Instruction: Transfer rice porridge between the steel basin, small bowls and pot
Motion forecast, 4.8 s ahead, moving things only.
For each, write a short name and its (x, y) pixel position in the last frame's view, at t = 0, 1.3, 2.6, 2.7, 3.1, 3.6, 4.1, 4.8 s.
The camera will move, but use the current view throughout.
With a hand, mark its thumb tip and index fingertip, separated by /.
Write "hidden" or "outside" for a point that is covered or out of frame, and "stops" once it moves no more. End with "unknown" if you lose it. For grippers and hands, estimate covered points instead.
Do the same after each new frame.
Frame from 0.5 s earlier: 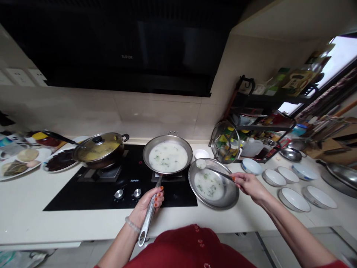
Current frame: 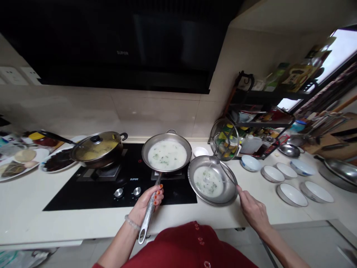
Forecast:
long steel ladle: (224, 170) (184, 160) (211, 164) (215, 169) (219, 177) (207, 159) (186, 154) (188, 160)
right hand: (245, 199)/(236, 188) (196, 162)/(194, 164) (229, 172)/(225, 171) (232, 178)/(228, 177) (241, 204)/(229, 192) (223, 171)/(219, 168) (197, 163)/(192, 160) (202, 163)/(200, 164)

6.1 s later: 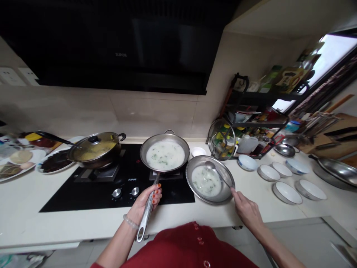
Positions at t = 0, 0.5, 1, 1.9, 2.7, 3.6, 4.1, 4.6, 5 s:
long steel ladle: (220, 176) (206, 161) (184, 157) (185, 160) (219, 177) (187, 156) (181, 158) (190, 160) (198, 161)
right hand: (241, 201)/(230, 190) (222, 174)/(218, 172) (195, 164)/(191, 162) (200, 163)/(198, 163) (236, 195)/(229, 189) (199, 163)/(195, 161) (193, 161)/(190, 163) unknown

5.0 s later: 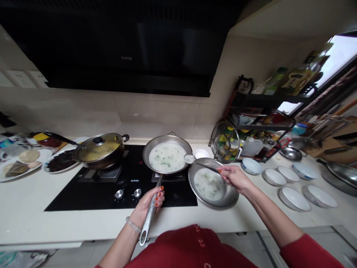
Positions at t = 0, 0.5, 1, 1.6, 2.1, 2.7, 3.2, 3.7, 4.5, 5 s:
long steel ladle: (202, 164) (224, 180) (213, 167) (184, 161) (186, 163) (194, 162) (220, 178) (222, 177) (183, 158) (186, 160)
right hand: (220, 172)/(216, 170) (242, 200)/(235, 193) (228, 182)/(224, 178) (195, 167)/(191, 166) (199, 166)/(197, 168) (211, 169)/(208, 167) (236, 191)/(231, 187) (239, 191)/(234, 188) (193, 166)/(189, 164) (197, 164)/(195, 165)

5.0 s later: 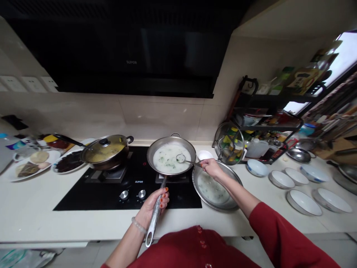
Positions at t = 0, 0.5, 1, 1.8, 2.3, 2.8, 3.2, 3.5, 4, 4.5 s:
long steel ladle: (190, 162) (193, 163) (203, 162) (232, 185) (202, 165) (187, 164) (189, 166) (194, 165) (218, 175) (239, 170)
right hand: (201, 166)/(200, 167) (205, 167)/(204, 169) (221, 170)/(218, 168) (248, 206)/(242, 200) (219, 175)/(214, 173) (199, 168)/(195, 170) (204, 169)/(201, 170) (210, 169)/(207, 169) (238, 185)/(233, 184) (259, 205)/(252, 191)

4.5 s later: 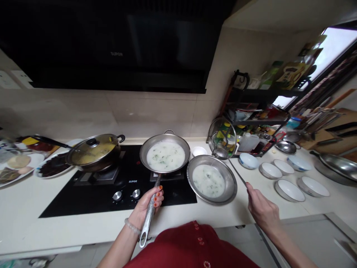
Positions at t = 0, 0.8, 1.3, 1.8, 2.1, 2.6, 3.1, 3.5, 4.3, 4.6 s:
long steel ladle: (231, 164) (184, 158) (181, 163) (190, 162) (210, 169) (226, 171) (211, 167) (183, 155) (182, 161) (184, 161)
right hand: (250, 196)/(244, 184) (196, 166)/(192, 165) (196, 165)/(192, 164) (208, 166)/(206, 165) (229, 177)/(225, 175) (249, 202)/(239, 190) (228, 182)/(225, 179) (194, 161)/(191, 160) (196, 164)/(194, 165) (199, 164)/(198, 164)

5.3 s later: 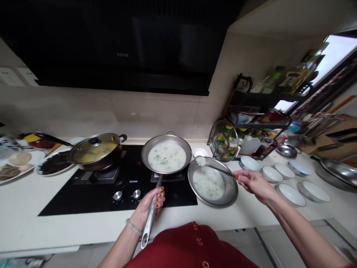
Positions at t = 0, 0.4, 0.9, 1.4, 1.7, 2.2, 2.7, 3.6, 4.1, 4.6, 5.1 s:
long steel ladle: (215, 168) (226, 175) (220, 175) (186, 156) (180, 158) (184, 161) (191, 163) (235, 180) (223, 170) (201, 164) (163, 157)
left hand: (163, 187)/(160, 193) (164, 187)/(159, 194) (162, 188)/(161, 192) (162, 188)/(160, 193) (163, 188)/(160, 191) (163, 188)/(160, 193) (163, 188)/(160, 191) (164, 188)/(160, 191) (172, 182)/(169, 178) (205, 177)/(209, 177) (157, 169)/(158, 170)
right hand: (234, 176)/(231, 175) (249, 203)/(239, 192) (236, 191)/(233, 188) (197, 163)/(194, 162) (191, 163)/(187, 163) (197, 164)/(196, 166) (209, 169)/(206, 167) (252, 209)/(247, 201) (233, 187)/(233, 186) (208, 188)/(204, 178) (245, 206)/(240, 200)

